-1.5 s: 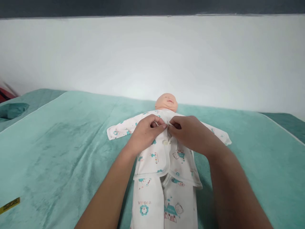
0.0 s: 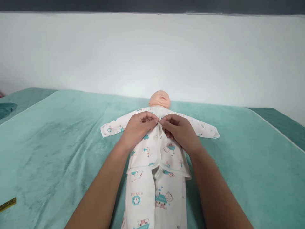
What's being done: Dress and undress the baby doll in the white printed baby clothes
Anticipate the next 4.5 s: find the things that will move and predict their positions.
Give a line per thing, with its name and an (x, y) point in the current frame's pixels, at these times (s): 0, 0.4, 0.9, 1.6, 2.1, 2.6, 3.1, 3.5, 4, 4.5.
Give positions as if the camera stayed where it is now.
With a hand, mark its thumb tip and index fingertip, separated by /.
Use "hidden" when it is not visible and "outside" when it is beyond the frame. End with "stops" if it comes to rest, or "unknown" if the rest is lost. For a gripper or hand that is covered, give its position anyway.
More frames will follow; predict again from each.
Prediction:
left hand: (159, 121)/(159, 122) (159, 121)/(159, 122) (159, 122)/(159, 123) (156, 125)/(159, 123) (156, 127)/(158, 125) (159, 123)/(158, 127) (157, 122)/(157, 119) (157, 129)/(155, 131) (157, 141)/(156, 142) (162, 139)/(159, 141)
right hand: (161, 122)/(163, 127) (164, 121)/(163, 124) (160, 126)/(162, 123) (161, 127)/(163, 123) (162, 127)/(163, 123) (162, 125)/(162, 122) (162, 122)/(160, 120) (156, 130)/(165, 137) (168, 140)/(178, 145) (161, 139)/(169, 150)

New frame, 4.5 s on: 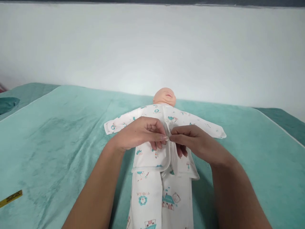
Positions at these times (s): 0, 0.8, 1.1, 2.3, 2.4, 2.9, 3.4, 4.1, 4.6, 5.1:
left hand: (170, 138)/(166, 140) (170, 137)/(165, 138) (170, 138)/(164, 138) (161, 141)/(163, 134) (159, 142)/(162, 134) (159, 142)/(163, 134) (162, 139)/(166, 134) (170, 131)/(168, 132) (164, 134)/(168, 131) (170, 130)/(168, 127)
right hand: (169, 138)/(177, 149) (173, 133)/(176, 147) (169, 144)/(170, 141) (168, 147)/(170, 141) (167, 147)/(170, 141) (166, 147)/(171, 141) (166, 146)/(171, 143) (166, 139)/(167, 145) (167, 139)/(166, 144) (170, 137)/(172, 141)

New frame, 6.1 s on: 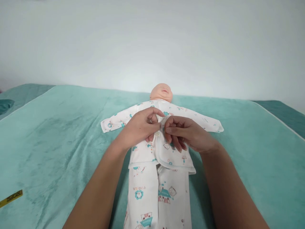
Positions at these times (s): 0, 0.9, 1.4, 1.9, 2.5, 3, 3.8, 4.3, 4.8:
white printed baby pants: (158, 195) (158, 195) (158, 195) (157, 195) (157, 202) (156, 216) stops
left hand: (160, 125)/(164, 119) (151, 131)/(150, 142) (119, 225)/(126, 216) outside outside outside (106, 170)/(107, 156) (106, 129)/(109, 122) (96, 127)/(101, 120)
right hand: (166, 130)/(169, 135) (167, 158)/(169, 163) outside/(192, 222) outside outside outside (159, 181)/(154, 183) (215, 134)/(225, 129) (222, 126)/(222, 123)

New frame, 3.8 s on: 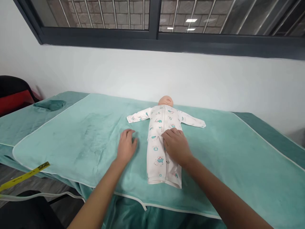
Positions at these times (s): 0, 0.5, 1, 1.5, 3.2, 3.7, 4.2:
left hand: (135, 139)/(135, 132) (131, 120)/(132, 117) (125, 118)/(127, 115) (137, 117)/(136, 113) (135, 133)/(131, 128) (157, 132)/(153, 125) (159, 127)/(153, 121)
right hand: (166, 139)/(164, 142) (200, 127)/(207, 125) (205, 123)/(207, 122) (192, 122)/(191, 117) (187, 158)/(181, 149) unknown

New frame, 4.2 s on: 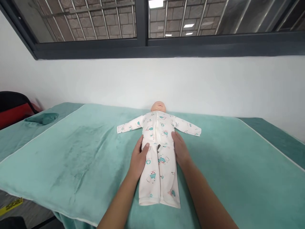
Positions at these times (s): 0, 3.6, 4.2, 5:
cream patterned baby garment: hidden (180, 182) (203, 150) (209, 146)
left hand: (148, 143)/(143, 135) (140, 224)/(140, 200) (155, 116)/(157, 112) (153, 116)/(159, 112)
right hand: (172, 132)/(168, 129) (184, 171)/(183, 159) (211, 151)/(212, 138) (160, 113)/(160, 116)

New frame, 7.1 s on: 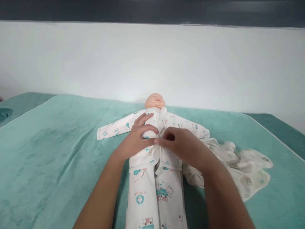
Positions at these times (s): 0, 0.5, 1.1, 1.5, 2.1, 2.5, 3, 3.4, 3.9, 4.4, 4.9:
white printed baby shirt: (156, 139) (158, 139) (156, 138) (157, 138) (156, 138) (157, 137) (155, 134) (150, 133) (150, 132) (153, 131) (149, 133)
cream patterned baby garment: (234, 167) (234, 167) (234, 167) (234, 167) (234, 167) (234, 167) (234, 167) (235, 175) (269, 193) stops
left hand: (159, 140)/(159, 137) (160, 141)/(158, 139) (157, 135)/(158, 138) (157, 135)/(156, 140) (154, 139)/(159, 138) (153, 138)/(158, 138) (144, 127)/(143, 127) (120, 131)/(123, 125) (114, 127)/(120, 118) (126, 118)/(128, 118) (136, 118)/(137, 113)
right hand: (160, 139)/(170, 143) (165, 142)/(168, 145) (162, 136)/(162, 139) (162, 138)/(162, 141) (162, 141)/(165, 143) (160, 137)/(163, 139) (170, 126)/(173, 130) (178, 145)/(179, 138) (190, 142)/(190, 138) (200, 128)/(201, 134) (165, 126)/(161, 121)

